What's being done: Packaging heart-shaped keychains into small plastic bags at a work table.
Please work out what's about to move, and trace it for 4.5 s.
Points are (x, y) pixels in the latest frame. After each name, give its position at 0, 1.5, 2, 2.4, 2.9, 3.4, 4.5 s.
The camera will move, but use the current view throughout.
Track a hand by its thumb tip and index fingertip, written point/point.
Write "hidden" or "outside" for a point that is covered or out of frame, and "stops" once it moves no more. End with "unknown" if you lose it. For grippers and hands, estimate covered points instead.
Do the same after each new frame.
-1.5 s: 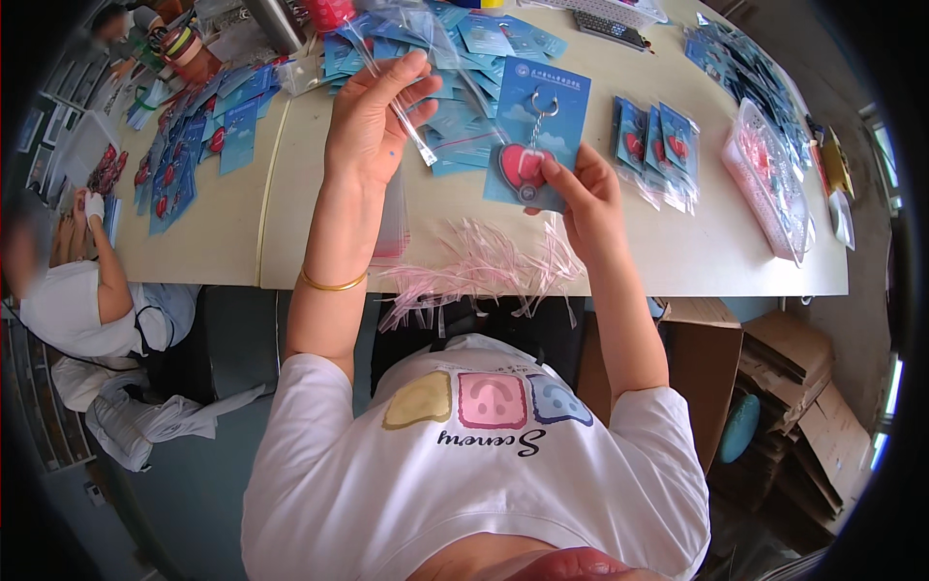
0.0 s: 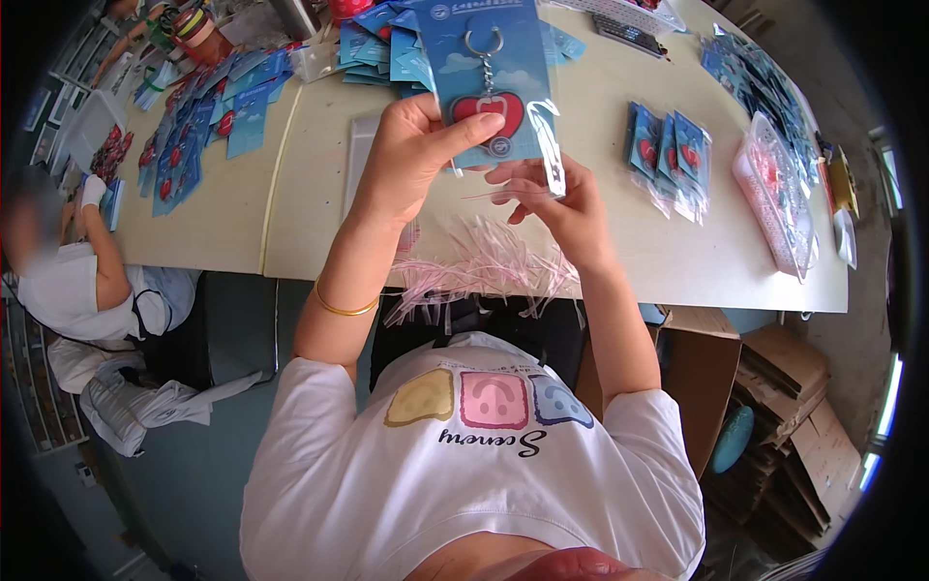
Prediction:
blue card with heart keychain: (489, 81) (688, 147) stops
clear plastic bag: (492, 87) (688, 153) stops
blue card with heart keychain: hidden (606, 41) (604, 124) (525, 98) (489, 66) (493, 80) (517, 126)
clear plastic bag: hidden (325, 132) (487, 108) (519, 90) (542, 82) (534, 86) (458, 62)
left hand: (493, 117)/(495, 115) (320, 145)/(325, 150) (452, 70)/(470, 62) (508, 60)/(520, 52) (471, 43)/(481, 32) (475, 49)/(485, 38) (396, 34)/(400, 28)
right hand: (518, 176)/(513, 157) (628, 65)/(628, 63) (591, 133)/(564, 144) (554, 146)/(543, 142) (492, 144)/(524, 94) (537, 110)/(559, 105) (529, 175)/(520, 165)

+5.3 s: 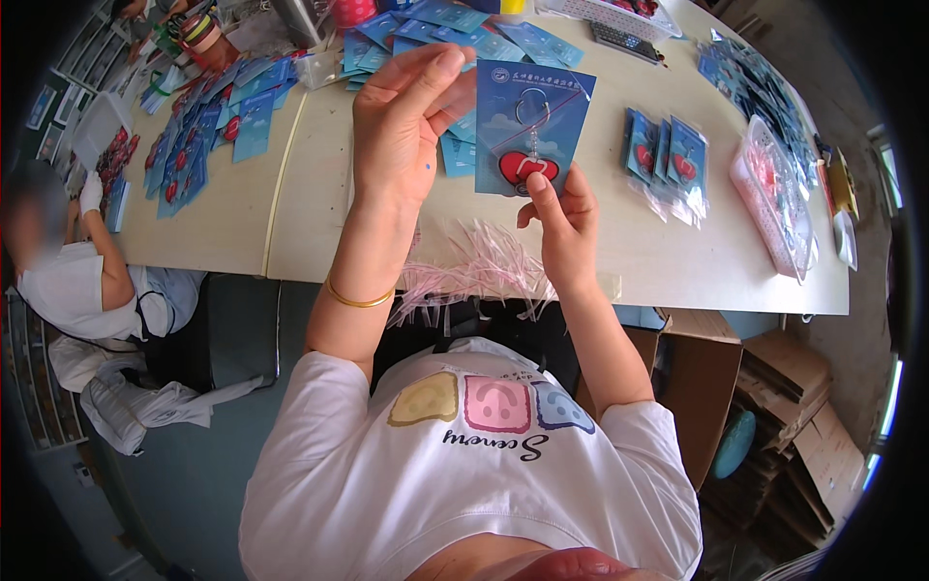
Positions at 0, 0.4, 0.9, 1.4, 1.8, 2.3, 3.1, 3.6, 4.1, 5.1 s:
blue card with heart keychain: (530, 128) (508, 147) (489, 111) (480, 104) (600, 119) (680, 152) stops
clear plastic bag: (486, 80) (498, 89) (489, 97) (484, 110) (600, 125) (681, 158) stops
blue card with heart keychain: (546, 44) (546, 44) (546, 44) (546, 44) (546, 44) (546, 44) (599, 75) (547, 97) (519, 88) (511, 93)
clear plastic bag: hidden hidden hidden hidden (388, 184) (381, 188) (400, 73) (532, 78) (511, 72) (486, 75)
left hand: (446, 60)/(450, 49) (477, 75)/(478, 61) (485, 102)/(485, 93) (503, 156)/(508, 150) (439, 166)/(424, 154) (371, 189)/(343, 191) (374, 95)/(384, 87) (507, 72)/(521, 67) (496, 80)/(509, 74) (475, 70)/(489, 62)
right hand: (539, 172)/(529, 168) (531, 188)/(525, 186) (510, 189)/(511, 162) (540, 176)/(528, 165) (616, 146)/(619, 141) (561, 69)/(579, 58) (625, 124)/(603, 107) (575, 142)/(599, 110) (503, 144)/(536, 105) (550, 128)/(560, 122)

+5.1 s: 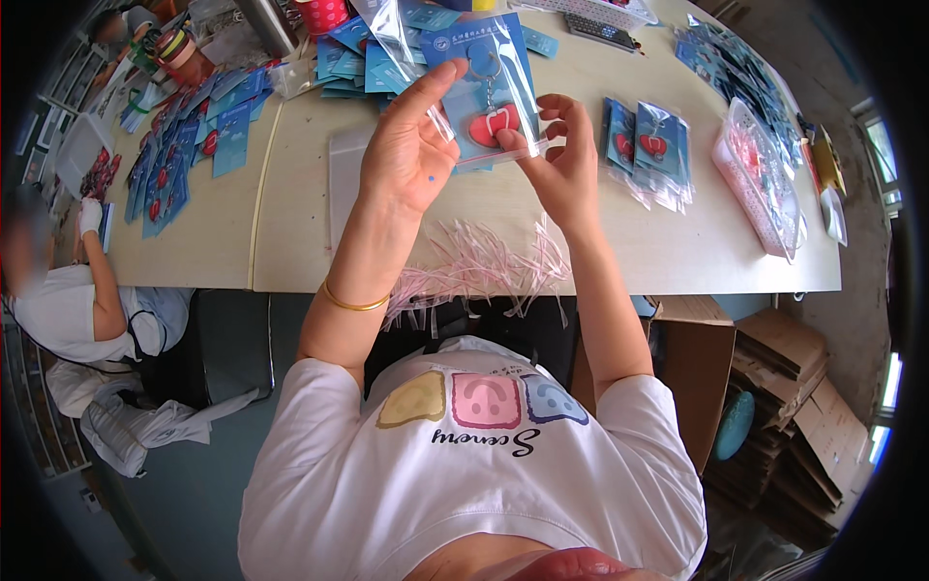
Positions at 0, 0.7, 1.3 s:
blue card with heart keychain: (480, 92) (482, 118) (457, 106)
clear plastic bag: (453, 76) (404, 65) (453, 90)
left hand: (443, 71)/(457, 61) (397, 47)/(416, 38) (449, 102)/(455, 102)
right hand: (524, 123)/(534, 116) (513, 164)/(510, 165) (502, 173)/(510, 139)

